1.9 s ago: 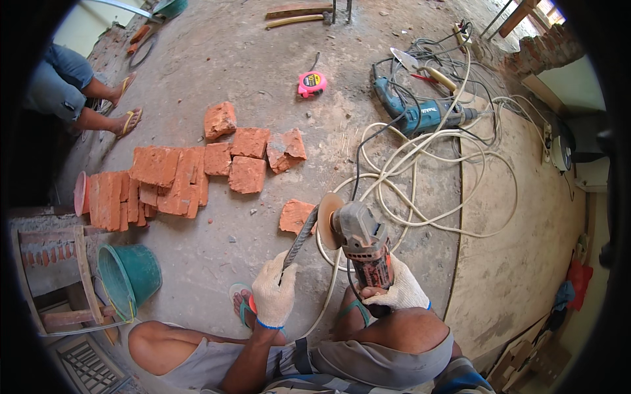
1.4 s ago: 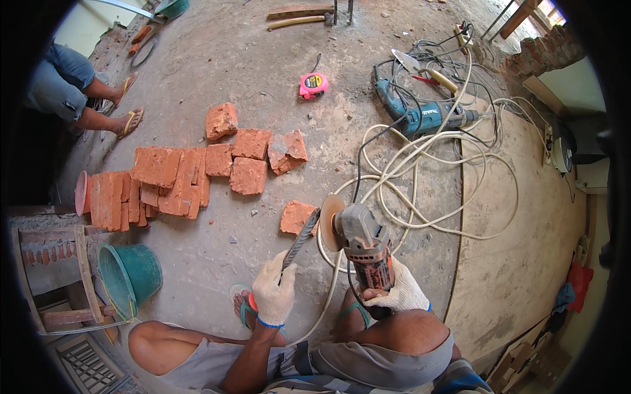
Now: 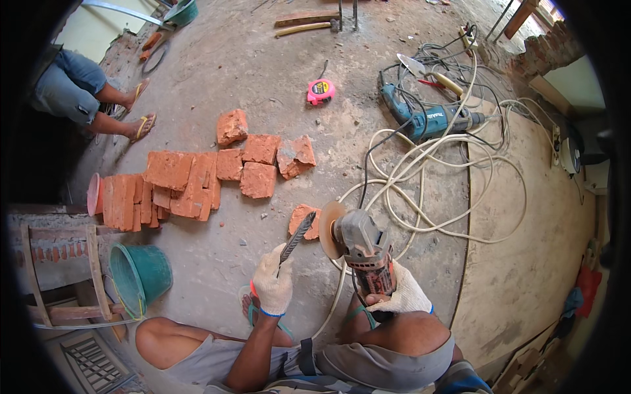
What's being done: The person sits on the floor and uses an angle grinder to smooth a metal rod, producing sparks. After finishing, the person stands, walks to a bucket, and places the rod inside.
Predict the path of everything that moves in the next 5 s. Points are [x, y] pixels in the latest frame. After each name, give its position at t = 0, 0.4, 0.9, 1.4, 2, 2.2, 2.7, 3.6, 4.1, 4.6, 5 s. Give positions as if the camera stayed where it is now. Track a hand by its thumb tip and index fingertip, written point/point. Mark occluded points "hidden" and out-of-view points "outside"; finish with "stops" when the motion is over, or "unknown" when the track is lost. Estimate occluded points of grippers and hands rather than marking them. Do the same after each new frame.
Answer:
metal chisel rod with orange guard: [284, 256] [289, 257] [289, 258] [290, 257] [293, 257] [294, 257] [286, 256] [296, 252] [290, 259] [299, 266] [303, 268]
left hand: [290, 260]/[283, 245] [293, 261]/[288, 248] [294, 262]/[288, 249] [294, 261]/[288, 249] [297, 262]/[292, 252] [297, 263]/[293, 254] [292, 262]/[286, 249] [295, 263]/[302, 257] [284, 263]/[306, 269] [290, 270]/[311, 279] [294, 271]/[311, 284]
right hand: [363, 306]/[367, 255] [362, 305]/[365, 257] [361, 306]/[365, 257] [361, 305]/[365, 258] [361, 305]/[363, 258] [361, 305]/[363, 258] [365, 304]/[367, 258] [364, 304]/[367, 258] [366, 307]/[361, 269] [363, 306]/[360, 262] [362, 308]/[359, 261]

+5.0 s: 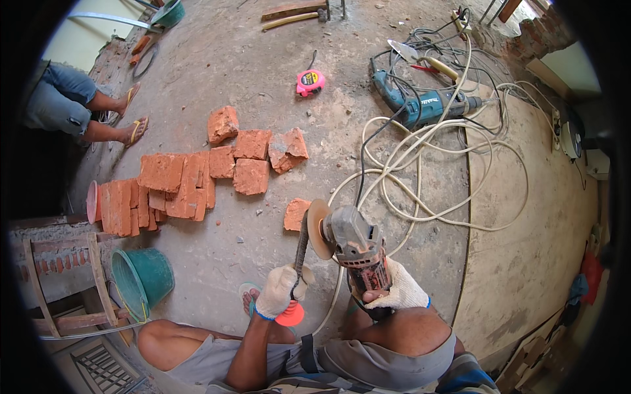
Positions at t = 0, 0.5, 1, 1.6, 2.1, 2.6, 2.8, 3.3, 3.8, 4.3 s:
metal chisel rod with orange guard: [299, 264] [295, 263] [289, 263] [292, 265] [293, 266] [283, 267] [281, 266] [276, 263] [260, 272] [265, 267]
left hand: [289, 267]/[308, 279] [286, 266]/[303, 280] [279, 263]/[300, 278] [283, 266]/[302, 279] [282, 268]/[301, 282] [275, 268]/[290, 276] [275, 267]/[289, 273] [273, 268]/[283, 262] [248, 260]/[266, 274] [261, 257]/[270, 265]

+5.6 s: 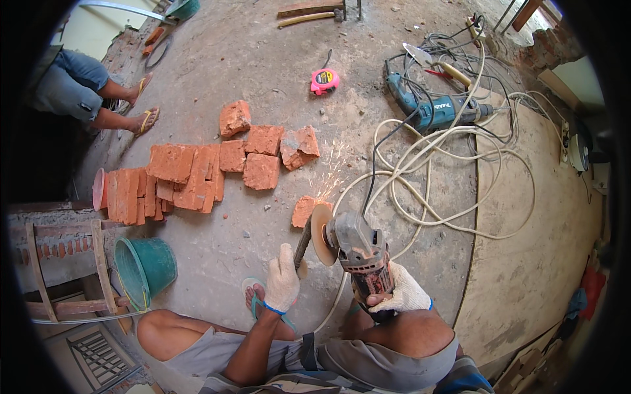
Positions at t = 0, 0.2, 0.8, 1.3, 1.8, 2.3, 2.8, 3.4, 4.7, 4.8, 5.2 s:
angle grinder: [364, 258] [364, 257] [362, 256] [364, 253] [369, 249] [369, 249] [369, 249] [370, 247] [371, 217] [371, 216] [375, 222]
metal chisel rod with orange guard: [298, 259] [299, 258] [300, 258] [304, 259] [301, 252] [301, 252] [307, 259] [312, 265] [255, 235] stops
left hand: [293, 265]/[283, 243] [292, 268]/[283, 244] [297, 272]/[284, 244] [303, 277]/[290, 249] [292, 251]/[307, 273] [303, 256]/[307, 262] [312, 265]/[306, 269] [318, 272]/[309, 276] [380, 279]/[353, 240] stops
right hand: [364, 307]/[358, 261] [364, 306]/[358, 261] [362, 305]/[359, 262] [363, 300]/[359, 261] [364, 298]/[362, 260] [365, 298]/[363, 261] [365, 297]/[364, 261] [366, 297]/[366, 263] [357, 259]/[366, 224] [359, 258]/[364, 224] [394, 230]/[377, 220]

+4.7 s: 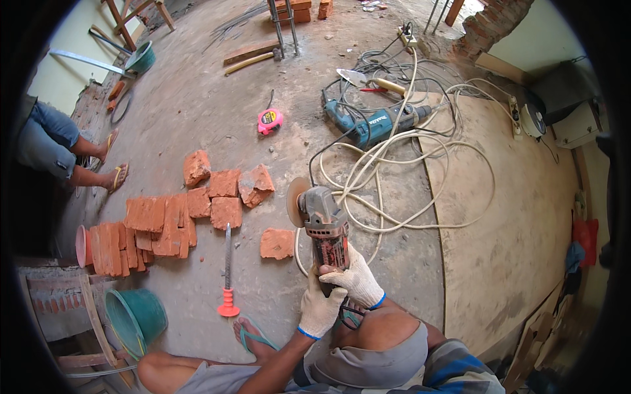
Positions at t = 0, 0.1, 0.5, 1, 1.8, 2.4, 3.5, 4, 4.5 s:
angle grinder: [326, 234] [328, 233] [334, 238] [335, 240] [395, 188] [456, 159] [509, 161] [479, 132] [482, 135]
left hand: [348, 289]/[318, 259] [346, 288]/[317, 259] [347, 289]/[314, 257] [346, 292]/[315, 259] [362, 265]/[354, 228] [391, 241]/[378, 149] [297, 262]/[290, 253] [150, 261]/[147, 261] [160, 278]/[156, 281]
right hand: [321, 274]/[323, 242] [322, 272]/[323, 242] [350, 241]/[335, 237] [349, 249]/[333, 239] [405, 241]/[338, 194] [455, 229]/[396, 144] [493, 183]/[509, 177] [474, 149]/[486, 148] [476, 144]/[489, 140]

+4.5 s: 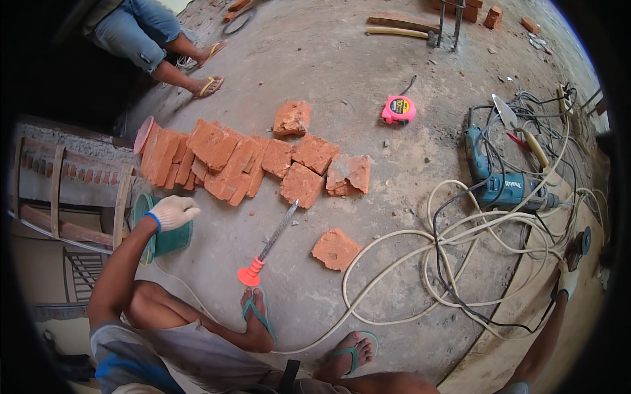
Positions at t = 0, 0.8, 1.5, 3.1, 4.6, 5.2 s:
angle grinder: [575, 254] [571, 269] [571, 269] [571, 269] hidden hidden
metal chisel rod with orange guard: [270, 243] [269, 244] [104, 213] hidden hidden hidden
left hand: [198, 212]/[194, 210] [285, 243]/[289, 243] [130, 202]/[146, 200] [68, 307]/[95, 318] [95, 48]/[97, 68] [139, 6]/[142, 17]
right hand: [565, 258]/[576, 262] [520, 277]/[537, 257] [341, 301]/[330, 257] unknown

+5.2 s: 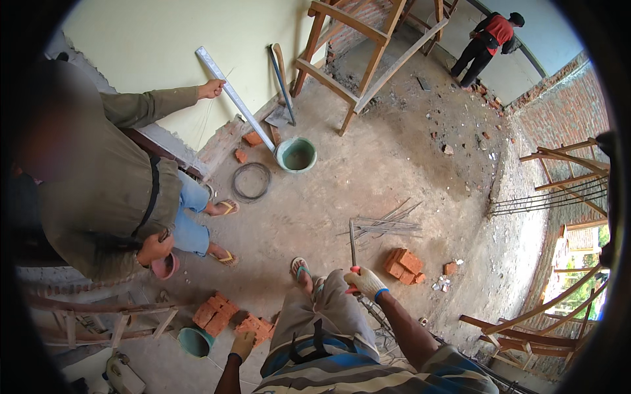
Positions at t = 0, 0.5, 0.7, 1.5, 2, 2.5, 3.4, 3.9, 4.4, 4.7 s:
metal chisel rod with orange guard: [354, 259] [317, 186] [313, 179] [310, 177] [305, 176] [308, 176] [308, 168] [308, 169] [311, 179] [306, 169]
left hand: [251, 332]/[254, 336] [264, 358]/[267, 359] [279, 365]/[286, 366] [293, 351]/[302, 353] [296, 350]/[305, 352] [300, 350]/[309, 351] [308, 346]/[317, 346] [315, 344]/[324, 344] [344, 343]/[352, 341] [346, 344]/[357, 342]
right hand: [346, 277]/[349, 280] [315, 197]/[317, 198] [309, 191]/[311, 192] [307, 183]/[312, 185] [308, 178]/[309, 179] [311, 177]/[311, 178] [308, 171]/[312, 172] [310, 172]/[312, 172] [310, 181]/[315, 182] [312, 176]/[315, 176]

